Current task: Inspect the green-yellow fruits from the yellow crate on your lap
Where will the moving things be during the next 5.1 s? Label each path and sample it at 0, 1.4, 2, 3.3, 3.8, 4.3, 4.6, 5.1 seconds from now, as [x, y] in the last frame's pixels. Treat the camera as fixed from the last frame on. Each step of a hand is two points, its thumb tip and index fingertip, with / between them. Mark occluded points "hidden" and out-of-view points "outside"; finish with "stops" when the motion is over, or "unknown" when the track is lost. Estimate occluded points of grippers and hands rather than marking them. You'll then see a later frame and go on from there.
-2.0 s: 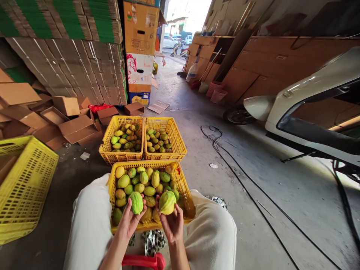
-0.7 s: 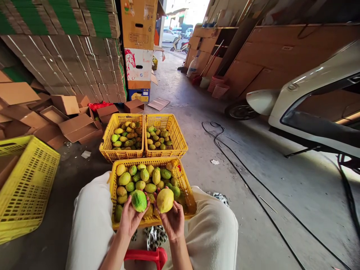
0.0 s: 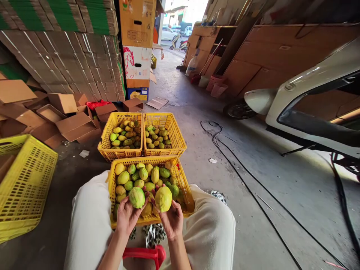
bright green fruit: [137, 197] [145, 158] hidden hidden hidden hidden hidden hidden
large yellow-green fruit: [123, 178] [123, 178] [123, 178] [125, 176] [127, 168] [77, 159] [61, 159] [73, 151]
left hand: [130, 196]/[134, 183] [134, 158]/[141, 157] [109, 182]/[119, 172] [133, 176]/[125, 174] [129, 164]/[121, 164] [64, 155]/[78, 149] [39, 155]/[60, 147] [55, 148]/[73, 142]
right hand: [172, 198]/[164, 186] [163, 212]/[160, 209] [160, 212]/[158, 210] [160, 213]/[160, 214] [158, 213]/[159, 214] unknown

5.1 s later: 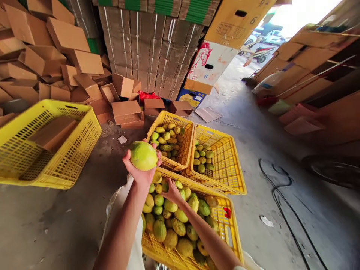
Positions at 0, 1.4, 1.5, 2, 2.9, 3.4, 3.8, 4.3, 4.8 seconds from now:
large yellow-green fruit: [143, 156] [189, 178] [191, 181] [191, 177] [183, 176] [187, 180] [187, 180] [191, 186] [192, 184]
small mottled green fruit: hidden [268, 230] [275, 239] [270, 228] [280, 241] [290, 241] [267, 221] [260, 228] [263, 229]
left hand: [128, 147]/[144, 143] [198, 176]/[203, 172] [201, 177]/[204, 175] [200, 176]/[204, 173] [192, 168]/[202, 172] [200, 171]/[203, 171] [197, 171]/[201, 173] [210, 181]/[203, 176] [199, 179]/[203, 178]

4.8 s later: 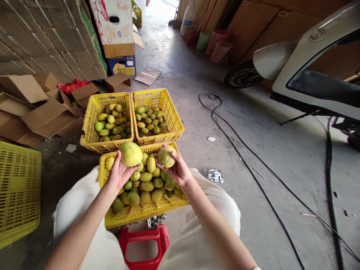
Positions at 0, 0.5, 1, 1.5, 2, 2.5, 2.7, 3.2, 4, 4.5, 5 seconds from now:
large yellow-green fruit: [130, 154] [126, 153] [133, 159] [129, 159] [132, 157] [130, 158] [132, 157] [131, 156] [128, 154] [127, 152] [122, 152]
small mottled green fruit: [166, 157] [155, 159] [158, 155] [163, 158] [163, 157] [159, 156] [163, 159] [162, 155] [163, 157] [168, 147] [168, 148]
left hand: [120, 149]/[127, 145] [114, 149]/[124, 143] [124, 152]/[131, 148] [124, 152]/[133, 149] [122, 154]/[127, 146] [120, 153]/[129, 145] [122, 152]/[132, 148] [121, 152]/[129, 144] [121, 146]/[129, 146] [116, 150]/[122, 143] [111, 147]/[121, 143]
right hand: [168, 151]/[163, 146] [161, 154]/[154, 149] [163, 149]/[159, 148] [164, 149]/[159, 152] [166, 149]/[159, 147] [166, 152]/[160, 147] [165, 153]/[160, 150] [166, 151]/[161, 146] [164, 153]/[159, 151] [176, 142]/[170, 141] [178, 142]/[167, 141]

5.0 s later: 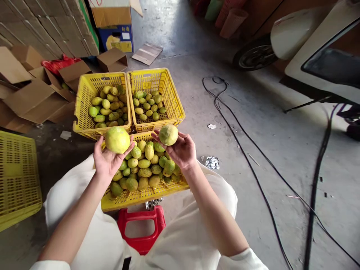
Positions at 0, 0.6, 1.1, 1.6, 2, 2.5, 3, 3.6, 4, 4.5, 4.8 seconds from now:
large yellow-green fruit: [117, 140] [117, 139] [118, 140] [121, 140] [123, 146] [119, 139] [123, 142] stops
small mottled green fruit: [168, 135] [161, 137] [170, 139] [161, 137] [166, 142] [166, 142] [160, 139] [158, 140] [163, 140] [166, 144] [166, 142]
left hand: [104, 134]/[116, 130] [109, 132]/[113, 131] [110, 133]/[113, 134] [111, 137]/[118, 131] [113, 132]/[125, 134] [108, 131]/[115, 128] [111, 132]/[121, 131] [115, 133]/[119, 131] [117, 134]/[117, 134] [116, 136]/[116, 133] [116, 134]/[121, 132]
right hand: [179, 129]/[167, 127] [165, 136]/[161, 130] [172, 130]/[169, 131] [169, 135]/[165, 129] [168, 133]/[162, 133] [169, 134]/[161, 133] [167, 133]/[160, 130] [164, 134]/[161, 128] [165, 131]/[165, 132] stops

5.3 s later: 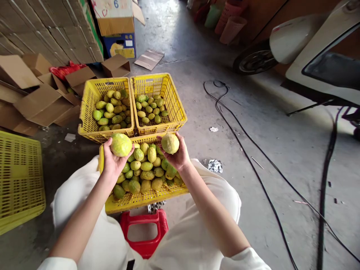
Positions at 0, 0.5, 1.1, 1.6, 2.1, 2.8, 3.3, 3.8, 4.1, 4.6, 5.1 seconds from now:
large yellow-green fruit: [121, 145] [128, 147] [133, 150] [134, 150] [136, 151] [134, 150] [134, 155] [134, 155] [135, 156] [132, 160] [107, 108]
small mottled green fruit: [170, 143] [166, 144] [159, 147] [161, 150] [165, 151] [163, 147] [163, 149] [161, 155] [156, 105] hidden hidden
left hand: [112, 137]/[115, 136] [119, 135]/[130, 139] [125, 141]/[132, 141] [130, 143]/[133, 141] [132, 141]/[138, 140] [126, 140]/[138, 137] [128, 144]/[139, 143] [130, 145]/[137, 146] [131, 145]/[135, 147] [124, 147]/[125, 149] [63, 124]/[83, 110]
right hand: [173, 131]/[165, 134] [165, 137]/[166, 137] [159, 139]/[157, 140] [161, 137]/[155, 141] [163, 138]/[158, 143] [164, 136]/[161, 136] [164, 138]/[160, 137] [163, 147]/[163, 146] [185, 129]/[175, 124] [177, 139]/[174, 136] [177, 139]/[173, 137]

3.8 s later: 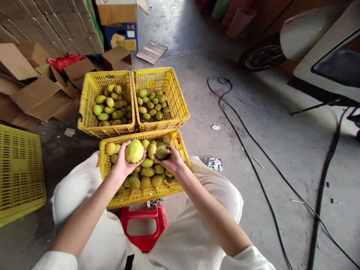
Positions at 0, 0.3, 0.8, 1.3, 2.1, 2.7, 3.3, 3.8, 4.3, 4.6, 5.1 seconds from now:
large yellow-green fruit: [134, 151] [135, 153] [132, 156] [108, 103] [107, 101] [107, 101] [107, 101] [107, 101] [107, 101] hidden hidden
small mottled green fruit: [163, 152] [159, 100] hidden hidden hidden hidden hidden hidden hidden hidden hidden
large ridged green-yellow fruit: [140, 151] [140, 151] [140, 151] [140, 151] [140, 151] [140, 151] [144, 150] [120, 145] [82, 135] [53, 129] [58, 124]
left hand: [132, 141]/[139, 142] [132, 142]/[136, 144] [125, 144]/[126, 146] [61, 118]/[82, 103] [59, 118]/[88, 105] [139, 157]/[133, 154] [150, 151]/[142, 146] [114, 126]/[123, 131] [63, 123]/[80, 121] [30, 120]/[44, 111] [40, 123]/[44, 108]
right hand: [164, 144]/[164, 144] [189, 126]/[178, 120] [180, 136]/[177, 133] [179, 136]/[176, 134] [179, 136]/[176, 134] [191, 136]/[192, 135] [204, 143]/[207, 141] [192, 142]/[193, 139] [160, 163]/[162, 159] [137, 170]/[138, 159] [130, 171]/[124, 164]

